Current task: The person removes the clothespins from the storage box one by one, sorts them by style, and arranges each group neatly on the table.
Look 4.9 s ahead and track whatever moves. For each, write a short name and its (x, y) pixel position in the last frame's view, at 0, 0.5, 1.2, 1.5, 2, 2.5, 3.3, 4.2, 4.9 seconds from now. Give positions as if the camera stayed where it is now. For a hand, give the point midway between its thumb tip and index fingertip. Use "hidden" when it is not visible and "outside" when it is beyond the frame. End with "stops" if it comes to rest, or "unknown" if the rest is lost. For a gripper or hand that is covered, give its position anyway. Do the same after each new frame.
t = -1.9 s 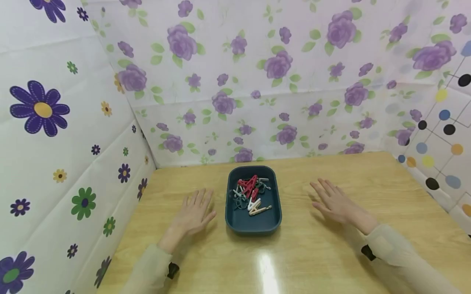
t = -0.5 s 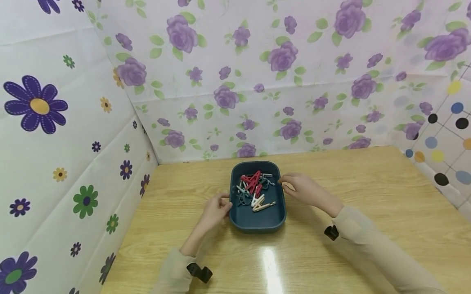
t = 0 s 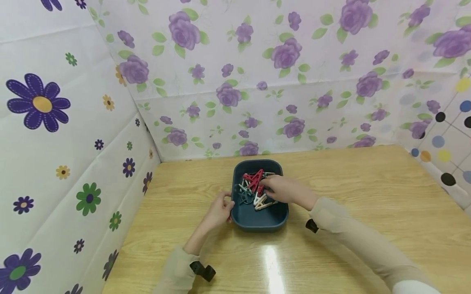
red plastic clothespin: (261, 189) (261, 190) (261, 192) (262, 191) (268, 181) (278, 174) (300, 176) (310, 176) (313, 176)
right hand: (258, 188) (256, 195) (261, 197) (262, 195) (267, 185) (275, 175) (298, 178) (307, 180) (309, 179)

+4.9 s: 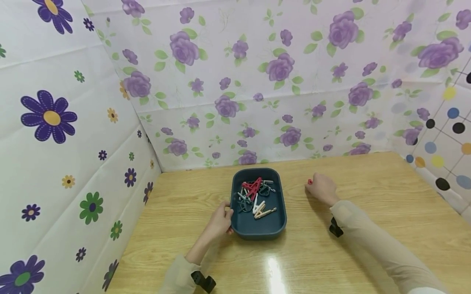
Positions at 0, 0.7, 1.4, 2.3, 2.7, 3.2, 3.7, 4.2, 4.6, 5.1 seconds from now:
red plastic clothespin: (257, 184) (257, 184) (257, 184) (257, 184) (254, 188) (258, 188) (260, 184) (263, 184) (270, 178) (284, 174)
right hand: (306, 185) (291, 178) (277, 175) (258, 179) (250, 181) (257, 185) (258, 182) (261, 184) (267, 180) (278, 176)

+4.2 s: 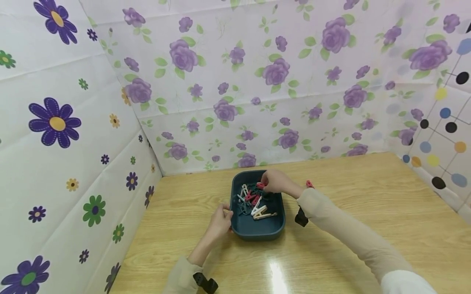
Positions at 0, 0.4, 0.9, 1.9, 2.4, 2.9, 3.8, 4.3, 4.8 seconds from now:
red plastic clothespin: (261, 185) (268, 180) (282, 176) (305, 179) (315, 180) (318, 182) (318, 185) hidden hidden
right hand: (260, 186) (265, 181) (276, 177) (299, 181) (309, 182) (315, 185) (315, 184) (306, 177) (291, 174)

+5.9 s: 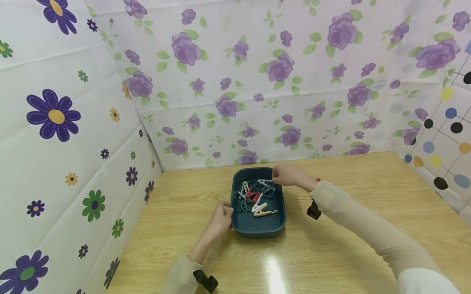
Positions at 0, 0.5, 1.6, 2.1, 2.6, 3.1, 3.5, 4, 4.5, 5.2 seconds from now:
red plastic clothespin: (251, 194) (251, 194) (249, 192) (249, 184) (253, 179) (260, 175) (268, 173) (285, 170) (302, 173) (327, 177)
right hand: (270, 180) (260, 180) (248, 192) (247, 185) (252, 182) (259, 178) (265, 176) (280, 174) (296, 176) (322, 181)

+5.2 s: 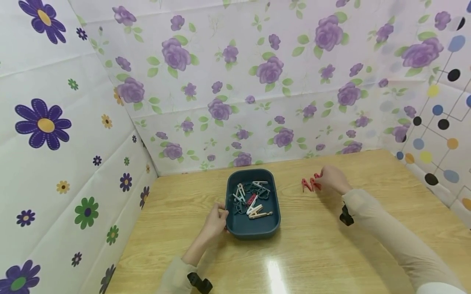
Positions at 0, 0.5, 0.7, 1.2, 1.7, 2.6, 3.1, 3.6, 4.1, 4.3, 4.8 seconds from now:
right hand: (315, 181) (319, 182) (319, 183) (309, 178) (296, 175) (269, 177) (255, 186) (245, 197) (244, 203) (247, 204) (253, 195)

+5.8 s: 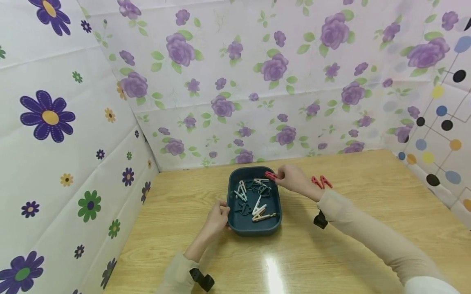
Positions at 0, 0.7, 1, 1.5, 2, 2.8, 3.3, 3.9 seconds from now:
red plastic clothespin: (272, 176) (294, 176) (299, 177) (314, 177) (325, 177) (331, 179) stops
right hand: (275, 180) (293, 181) (299, 182) (313, 183) (324, 182) (329, 185) stops

